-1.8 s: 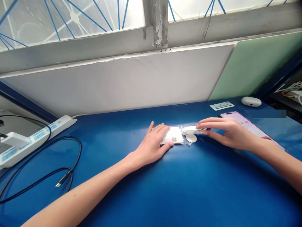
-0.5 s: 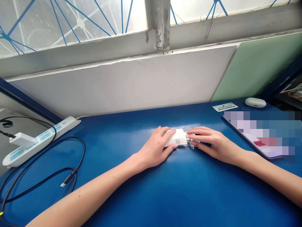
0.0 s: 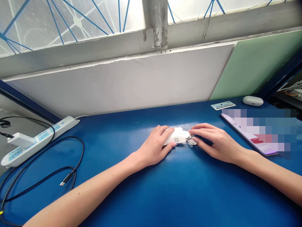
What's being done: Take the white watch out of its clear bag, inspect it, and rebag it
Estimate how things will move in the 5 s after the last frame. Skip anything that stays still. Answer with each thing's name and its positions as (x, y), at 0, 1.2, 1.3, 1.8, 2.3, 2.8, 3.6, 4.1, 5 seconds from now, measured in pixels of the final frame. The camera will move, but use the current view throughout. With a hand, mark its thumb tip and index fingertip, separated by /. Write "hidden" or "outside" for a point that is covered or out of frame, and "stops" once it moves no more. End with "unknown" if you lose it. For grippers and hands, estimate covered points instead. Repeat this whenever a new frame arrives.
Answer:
clear plastic bag with white card: (179, 136) (178, 137) (177, 136) (177, 137) (177, 137) (177, 137) (177, 138) (179, 136) (185, 139)
left hand: (175, 144)/(176, 131) (176, 146)/(176, 131) (176, 145)/(176, 131) (175, 146)/(176, 131) (176, 145)/(176, 131) (175, 145)/(176, 131) (177, 147)/(176, 130) (175, 143)/(179, 130) (180, 159)/(173, 120)
right hand: (195, 140)/(187, 135) (194, 144)/(185, 134) (193, 146)/(183, 135) (192, 147)/(180, 135) (190, 146)/(180, 135) (188, 146)/(178, 136) (183, 134)/(180, 138) (186, 134)/(180, 132) (187, 125)/(183, 124)

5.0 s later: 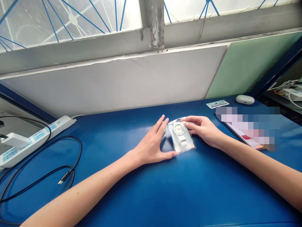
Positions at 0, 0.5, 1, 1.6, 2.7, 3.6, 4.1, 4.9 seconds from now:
left hand: (177, 156)/(170, 118) (174, 155)/(173, 123) (174, 154)/(171, 127) (174, 154)/(171, 126) (174, 150)/(172, 127) (174, 153)/(172, 127) (174, 151)/(173, 127) (175, 153)/(170, 125)
right hand: (183, 123)/(179, 122) (182, 126)/(181, 123) (183, 129)/(177, 123) (190, 150)/(180, 122) stops

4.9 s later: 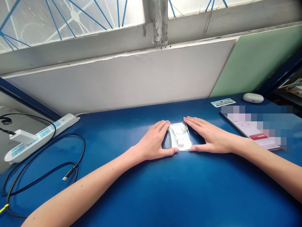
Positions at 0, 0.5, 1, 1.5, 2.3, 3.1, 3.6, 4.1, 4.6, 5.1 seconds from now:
left hand: (178, 153)/(173, 124) (178, 154)/(173, 124) (168, 137)/(170, 124) (177, 149)/(176, 126) (174, 150)/(172, 126) (174, 148)/(171, 127) (174, 148)/(170, 128) (175, 148)/(169, 128) (176, 149)/(169, 128) (176, 151)/(169, 127)
right hand: (191, 150)/(183, 120) (191, 150)/(183, 120) (192, 130)/(187, 127) (190, 140)/(182, 125) (197, 143)/(185, 122) (197, 145)/(184, 123) stops

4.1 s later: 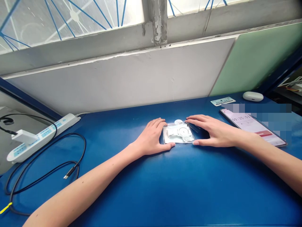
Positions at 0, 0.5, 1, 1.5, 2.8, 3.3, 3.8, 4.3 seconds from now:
left hand: (175, 147)/(169, 127) (176, 147)/(168, 126) (176, 149)/(169, 126) (173, 143)/(169, 128) (171, 137)/(172, 127) (174, 148)/(173, 128) (174, 147)/(171, 129) (176, 150)/(170, 129)

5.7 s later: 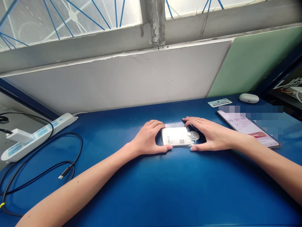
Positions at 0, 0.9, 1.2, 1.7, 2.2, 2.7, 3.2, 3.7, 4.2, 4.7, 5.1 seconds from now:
left hand: (171, 150)/(168, 129) (172, 150)/(170, 131) (171, 149)/(170, 131) (171, 149)/(170, 133) (170, 149)/(170, 133) (169, 146)/(168, 129) (169, 145)/(169, 128) (171, 147)/(170, 129) (170, 143)/(170, 131) stops
right hand: (193, 150)/(184, 127) (186, 137)/(180, 127) (188, 135)/(178, 127) (190, 134)/(178, 127) (190, 133)/(179, 127) (190, 130)/(186, 129) (189, 132)/(184, 127) (188, 136)/(183, 132) (186, 138)/(181, 134) stops

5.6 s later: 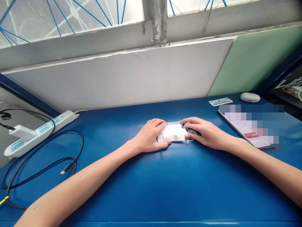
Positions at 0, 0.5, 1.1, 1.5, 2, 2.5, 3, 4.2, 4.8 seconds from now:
white wristwatch: hidden hidden (185, 130) (187, 130) (189, 130) (188, 130) (186, 128) (182, 124) (185, 120)
clear plastic bag with white card: (174, 132) (174, 131) (173, 131) (173, 131) (173, 132) (173, 132) (175, 131) (182, 135) (179, 136)
left hand: (171, 142)/(170, 128) (170, 140)/(169, 127) (169, 140)/(169, 127) (169, 140)/(169, 127) (170, 141)/(169, 127) (170, 141)/(169, 127) (170, 141)/(169, 127) (178, 137)/(182, 122) (171, 127)/(176, 130)
right hand: (186, 135)/(183, 132) (189, 132)/(184, 129) (189, 135)/(184, 125) (184, 136)/(180, 126) (190, 136)/(188, 128) (187, 136)/(182, 130) (191, 129)/(183, 125) (189, 127)/(181, 121) (178, 122)/(177, 117)

